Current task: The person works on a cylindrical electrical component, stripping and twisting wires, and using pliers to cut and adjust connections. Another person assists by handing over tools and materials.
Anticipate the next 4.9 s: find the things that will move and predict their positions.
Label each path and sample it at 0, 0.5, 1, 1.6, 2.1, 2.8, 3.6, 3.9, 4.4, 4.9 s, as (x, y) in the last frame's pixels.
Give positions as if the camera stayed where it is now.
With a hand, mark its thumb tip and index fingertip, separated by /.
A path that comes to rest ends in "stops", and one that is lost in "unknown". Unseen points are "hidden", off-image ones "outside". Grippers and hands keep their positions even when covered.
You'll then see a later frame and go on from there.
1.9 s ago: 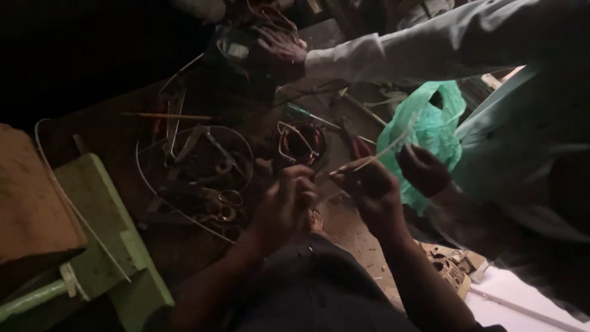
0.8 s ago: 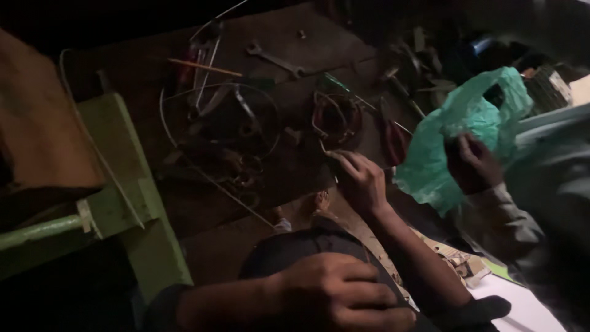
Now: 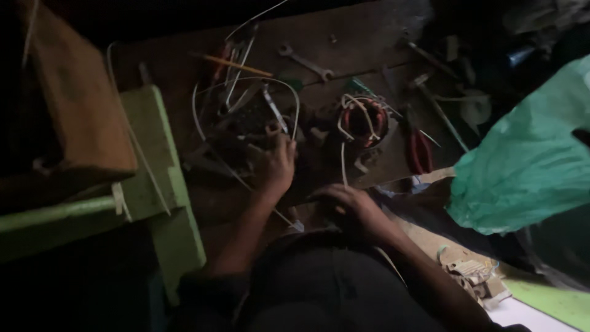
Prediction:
thin white insulating sleeve: (281, 83) (350, 222) (414, 211) (398, 159) (383, 139) (405, 137) (438, 91) (457, 64) (334, 94) (334, 94)
brass-handled scissors: (264, 168) (264, 168) (264, 168) (264, 168) (264, 168) (264, 168) (264, 168) (264, 168) (241, 161) (253, 175)
left hand: (294, 141)/(289, 135) (323, 214)/(316, 207) (393, 195)/(395, 187) (388, 114)/(395, 111) (384, 126)/(381, 117) (405, 164)/(400, 162) (432, 171)/(437, 157) (252, 84)/(251, 88) (245, 183)/(235, 182) (235, 175)/(229, 173)
right hand: (326, 212)/(311, 194) (390, 233)/(387, 225) (443, 230)/(440, 214) (428, 156)/(423, 135) (396, 161)/(393, 160) (454, 159)/(455, 140) (434, 168)/(444, 153) (379, 205)/(378, 189) (261, 184)/(254, 161) (280, 213)/(282, 202)

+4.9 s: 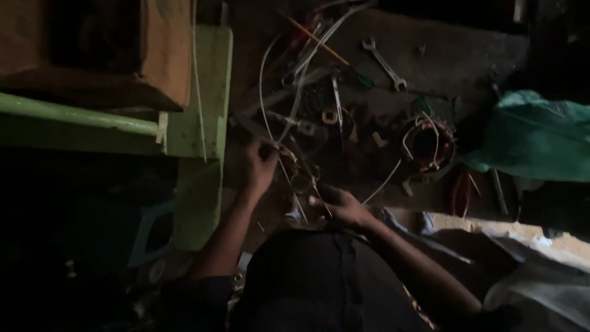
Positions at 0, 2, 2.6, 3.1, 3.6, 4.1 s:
short white insulating sleeve: (321, 201) (520, 193) outside outside outside outside
left hand: (277, 150)/(272, 146) (528, 203)/(532, 194) (535, 231)/(532, 225) (495, 229)/(477, 227) (505, 230)/(487, 227) (503, 233)/(482, 229)
right hand: (308, 204)/(310, 193) (488, 219)/(502, 203) outside (588, 236)/(584, 219) (551, 240)/(567, 229) (584, 250)/outside

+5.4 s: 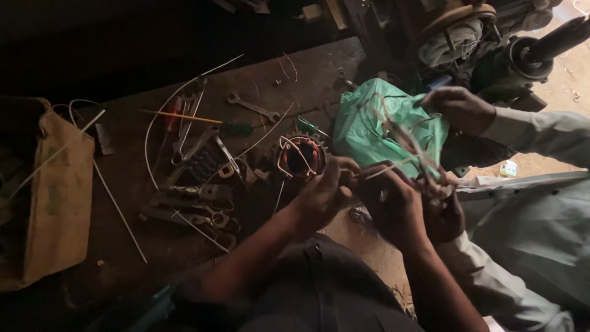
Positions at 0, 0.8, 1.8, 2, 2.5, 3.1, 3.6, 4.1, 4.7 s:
short white insulating sleeve: (392, 167) (331, 196) (331, 168) stops
long white insulating sleeve: (157, 115) (157, 115) (157, 115) (157, 115) (157, 178) (307, 274) (289, 276) (296, 285) (311, 294)
left hand: (352, 190)/(352, 173) (373, 240)/(386, 223) (221, 191)/(220, 187) (179, 219)/(172, 223) (182, 234)/(175, 226) (204, 270)/(212, 267) (263, 216)/(270, 204) (295, 205)/(308, 193) (306, 229)/(322, 212)
right hand: (358, 190)/(361, 183) (341, 212)/(333, 207) (349, 212)/(351, 202) (343, 220)/(341, 214) (273, 245)/(254, 224) (413, 263)/(403, 271) (327, 220)/(330, 209) (318, 215)/(316, 205) (333, 238)/(343, 224)

